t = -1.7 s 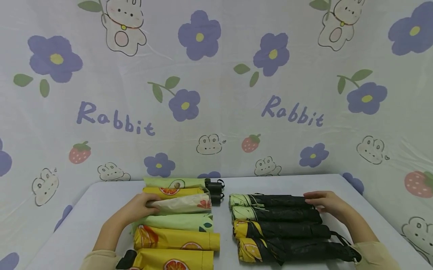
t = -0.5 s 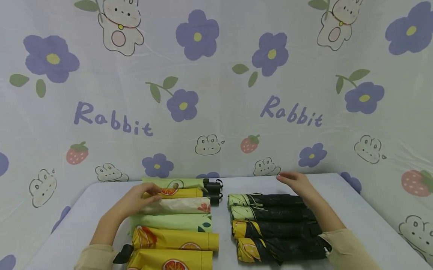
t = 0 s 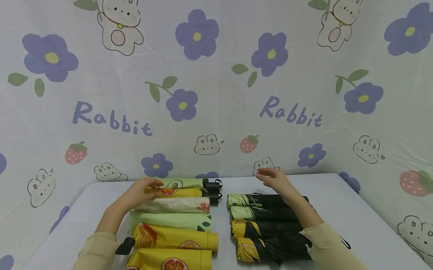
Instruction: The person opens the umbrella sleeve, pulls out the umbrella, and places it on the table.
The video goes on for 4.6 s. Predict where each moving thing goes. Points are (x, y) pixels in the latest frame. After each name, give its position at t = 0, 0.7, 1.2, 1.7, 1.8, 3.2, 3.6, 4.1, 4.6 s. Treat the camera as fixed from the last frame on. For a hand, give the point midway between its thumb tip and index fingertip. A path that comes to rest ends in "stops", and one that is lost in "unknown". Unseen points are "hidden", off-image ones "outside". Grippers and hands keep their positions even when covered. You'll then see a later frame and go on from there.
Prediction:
black and yellow folded umbrella: (210, 198) (210, 198) (210, 198) (210, 198) (210, 198) (206, 193) stops
left hand: (170, 184) (175, 177) (179, 186) stops
right hand: (257, 169) (239, 167) (228, 176) (218, 181) (218, 182) (213, 186) (212, 186) stops

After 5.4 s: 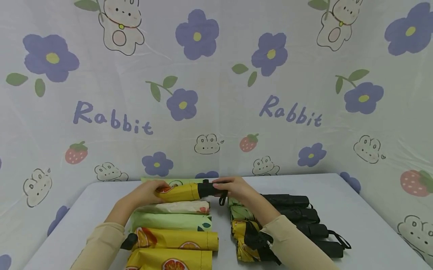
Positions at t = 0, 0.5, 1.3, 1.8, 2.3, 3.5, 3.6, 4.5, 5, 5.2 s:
yellow orange-print umbrella sleeve: (171, 194) (171, 195) (174, 196) (176, 195) (177, 195) (178, 196) stops
black and yellow folded umbrella: (206, 189) (209, 189) (217, 189) (221, 188) (224, 188) (234, 186) (234, 187) (239, 185) stops
left hand: (177, 190) (177, 192) (174, 193) (171, 191) (170, 191) stops
right hand: (218, 179) (227, 177) (239, 176) (244, 174) (248, 174) (259, 170) (260, 170) (265, 169) stops

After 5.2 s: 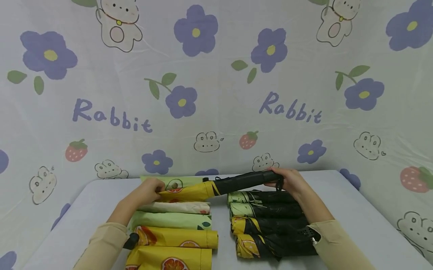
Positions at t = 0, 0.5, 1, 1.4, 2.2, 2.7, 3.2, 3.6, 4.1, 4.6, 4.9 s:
yellow orange-print umbrella sleeve: (180, 194) (180, 193) (179, 195) (179, 194) (170, 198) (166, 198) stops
black and yellow folded umbrella: (241, 182) (242, 182) (242, 182) (237, 183) (237, 185) (241, 185) (250, 182) (259, 180) (262, 182) (263, 187) (263, 187)
left hand: (168, 190) (169, 189) (174, 191) (203, 185) (209, 192) (202, 193) stops
right hand: (267, 166) (269, 165) (268, 166) (263, 167) (263, 169) (272, 169) (281, 168) (287, 167) (289, 172) (292, 181) (289, 182)

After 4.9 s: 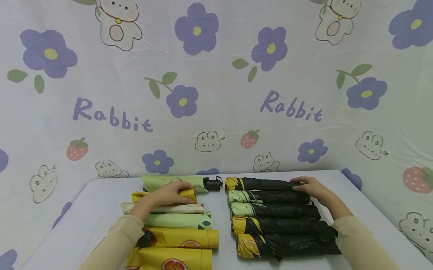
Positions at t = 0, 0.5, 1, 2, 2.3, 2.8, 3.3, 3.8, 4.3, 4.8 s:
left hand: (201, 191) (200, 191) (200, 191) (199, 191) (199, 192) (193, 185) (180, 173) (181, 176) (179, 179) (180, 180)
right hand: (289, 180) (291, 181) (290, 181) (297, 183) (299, 190) (290, 170) (261, 161) (235, 163) (222, 167) (221, 171)

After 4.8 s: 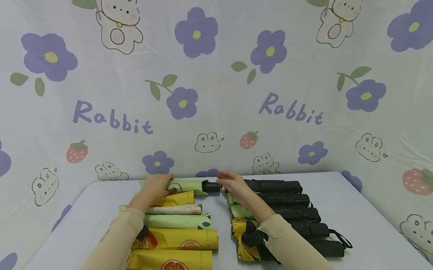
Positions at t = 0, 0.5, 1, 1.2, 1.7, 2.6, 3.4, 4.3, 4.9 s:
black and green folded umbrella: (210, 187) (207, 182) (205, 180) (204, 180) (205, 180) (212, 179) (224, 177) (257, 172) (263, 176)
left hand: (180, 181) (179, 180) (179, 180) (178, 179) (177, 181) (176, 182) (157, 184) stops
right hand: (221, 172) (218, 173) (215, 174) (212, 174) (217, 171) (233, 167) (254, 163) (286, 161) (293, 168)

